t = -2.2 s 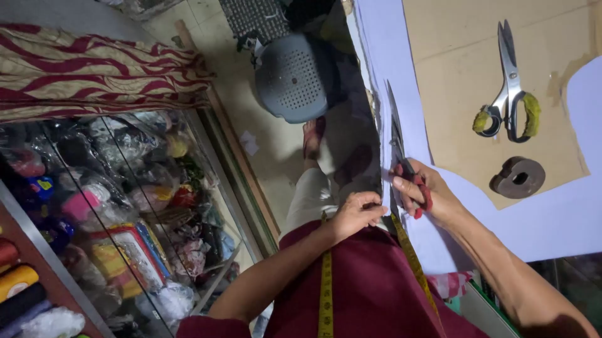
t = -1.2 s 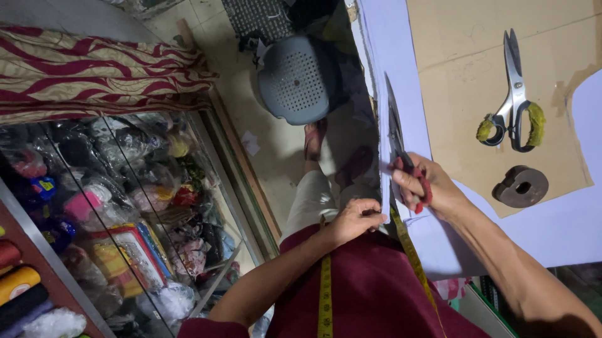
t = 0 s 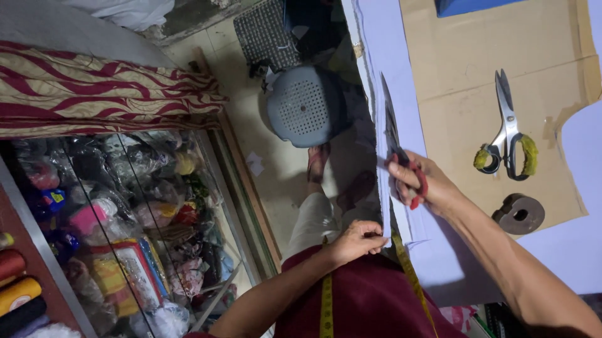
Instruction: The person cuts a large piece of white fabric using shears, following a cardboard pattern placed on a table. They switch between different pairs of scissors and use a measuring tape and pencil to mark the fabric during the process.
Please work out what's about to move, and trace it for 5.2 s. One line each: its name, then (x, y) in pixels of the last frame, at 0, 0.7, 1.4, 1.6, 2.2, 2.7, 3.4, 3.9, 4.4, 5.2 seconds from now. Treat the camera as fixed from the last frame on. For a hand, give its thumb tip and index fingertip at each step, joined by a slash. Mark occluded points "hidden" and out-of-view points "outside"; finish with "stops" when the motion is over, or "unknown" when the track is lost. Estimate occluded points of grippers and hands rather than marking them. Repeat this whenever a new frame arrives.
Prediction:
red-handled shears: (398, 150) (396, 131) (392, 119) (390, 120) (390, 108) (386, 96) (385, 85) (382, 72) (378, 57) (375, 49)
narrow strip of white fabric: (384, 192) (383, 186) (382, 184) (382, 185) (381, 176) (380, 170) (381, 166) (379, 164) (378, 153) (378, 148)
left hand: (387, 239)/(385, 238) (387, 239)/(384, 239) (389, 240)/(385, 239) (388, 241)/(384, 241) (384, 241)/(383, 243) (387, 241)/(382, 246) (388, 243)/(381, 247) (386, 242)/(381, 246) (386, 243)/(382, 246) (387, 243)/(377, 247)
right hand: (388, 164)/(393, 171) (385, 143)/(390, 154) (381, 128)/(386, 140) (376, 135)/(386, 143) (374, 123)/(384, 131) (370, 114)/(393, 123) (369, 104)/(395, 109) (366, 88)/(390, 102) (364, 70)/(393, 99) (357, 61)/(388, 80)

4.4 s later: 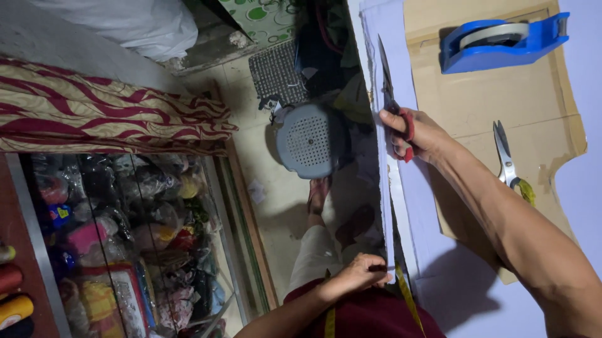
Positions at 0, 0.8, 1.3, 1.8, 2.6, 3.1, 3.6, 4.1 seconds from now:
red-handled shears: (391, 103) (388, 96) (387, 78) (383, 68) (382, 62) (360, 110) (368, 251) (395, 327)
narrow strip of white fabric: (385, 188) (384, 183) (384, 175) (382, 174) (380, 172) (367, 212) hidden hidden
left hand: (392, 276)/(387, 280) (393, 277)/(382, 280) (395, 275)/(387, 279) (393, 278)/(392, 277) (391, 283)/(386, 283) (376, 296)/(372, 297) (358, 290)/(355, 277) (401, 214)/(425, 190)
right hand: (378, 113)/(403, 140) (371, 106)/(398, 123) (371, 85)/(394, 109) (366, 76)/(391, 102) (362, 72)/(389, 90) (332, 121)/(361, 134) (359, 283)/(365, 265) (365, 325)/(376, 326)

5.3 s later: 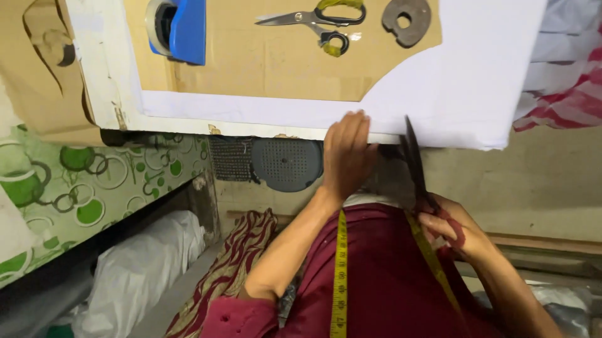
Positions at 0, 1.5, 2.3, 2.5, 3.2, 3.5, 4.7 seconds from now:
red-handled shears: (423, 191) (427, 210) (403, 174) (402, 175) (417, 175) (460, 151) (480, 109)
left hand: (378, 143)/(369, 115) (377, 120)/(354, 90) (383, 123)/(348, 93) (383, 127)/(348, 93) (385, 120)/(351, 91) (385, 123)/(351, 91) (397, 110)/(350, 93)
right hand: (417, 214)/(417, 220) (420, 239)/(419, 234) (386, 195)/(391, 195) (382, 194)/(389, 197) (418, 192)/(413, 210) (458, 178)/(478, 179) (505, 137)/(503, 129)

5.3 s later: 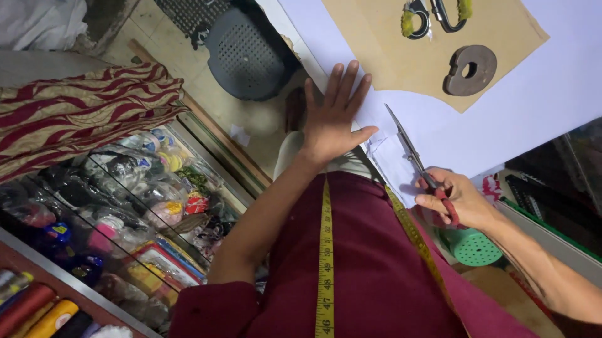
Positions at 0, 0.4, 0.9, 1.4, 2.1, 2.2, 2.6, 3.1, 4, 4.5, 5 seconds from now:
red-handled shears: (420, 169) (418, 164) (417, 161) (422, 183) (417, 165) (414, 159) (411, 159) (410, 156) (409, 155) (409, 156) (399, 174)
left hand: (377, 131)/(367, 77) (375, 132)/(367, 77) (375, 130)/(369, 76) (367, 136)/(372, 101) (359, 122)/(368, 122) (366, 119)/(370, 119) (365, 119)/(368, 120) (363, 119)/(368, 117) (367, 119)/(367, 111) (366, 116)/(371, 112) (361, 96)/(364, 90)
right hand: (415, 201)/(423, 193) (413, 196)/(419, 187) (414, 195)/(416, 185) (426, 217)/(436, 214) (415, 194)/(413, 191) (413, 190)/(414, 190) (407, 195)/(407, 183) (406, 189)/(404, 177) (404, 190)/(406, 178) (403, 192)/(407, 180) (394, 204)/(391, 196)

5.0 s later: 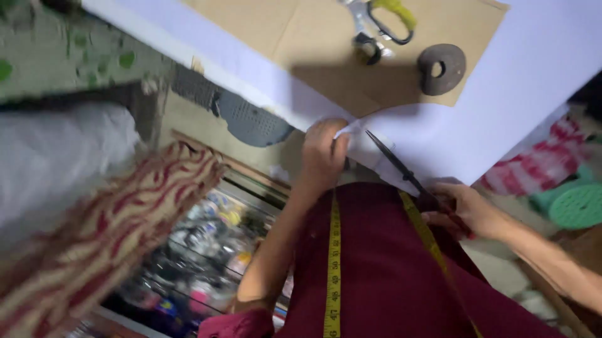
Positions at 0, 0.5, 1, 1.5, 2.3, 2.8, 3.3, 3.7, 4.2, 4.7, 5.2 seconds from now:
red-handled shears: (416, 183) (344, 190) (333, 159) (327, 150) (313, 140) (320, 135) (320, 132) (330, 129) (333, 125) (340, 119) (351, 116)
left hand: (344, 133)/(345, 126) (343, 106)/(353, 97) (337, 98)/(344, 99) (338, 92)/(345, 97) (350, 85)/(362, 82) (391, 94)/(399, 98) (395, 90)/(399, 98) (436, 96)/(441, 108) (411, 86)/(443, 100) (414, 82)/(439, 99) (411, 84)/(446, 96)
right hand: (421, 215)/(416, 206) (338, 223)/(340, 207) (305, 176)/(326, 168) (294, 158)/(308, 160) (284, 137)/(291, 140) (290, 130)/(294, 132) (287, 124)/(292, 129) (299, 121)/(299, 131) (298, 112)/(299, 130) (305, 103)/(304, 121) (319, 96)/(316, 116)

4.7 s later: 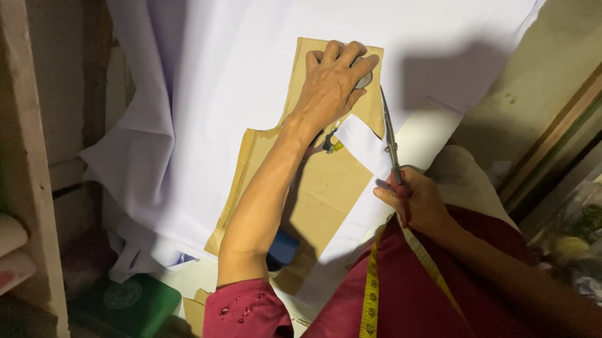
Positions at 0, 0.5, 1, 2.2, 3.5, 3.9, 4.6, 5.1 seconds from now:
red-handled shears: (393, 158) (389, 149) (385, 142) (375, 136) (372, 121) (372, 118) (379, 115) (433, 81)
left hand: (358, 89)/(372, 64) (359, 91)/(369, 58) (360, 92)/(368, 59) (357, 95)/(368, 59) (356, 95)/(369, 57) (355, 96)/(368, 58) (358, 95)/(371, 61) (363, 92)/(333, 47)
right hand: (376, 192)/(393, 194) (369, 180)/(388, 184) (363, 170)/(386, 178) (351, 162)/(361, 170) (346, 143)/(358, 153) (345, 140)/(357, 150) (353, 138)/(364, 146) (449, 117)/(444, 118)

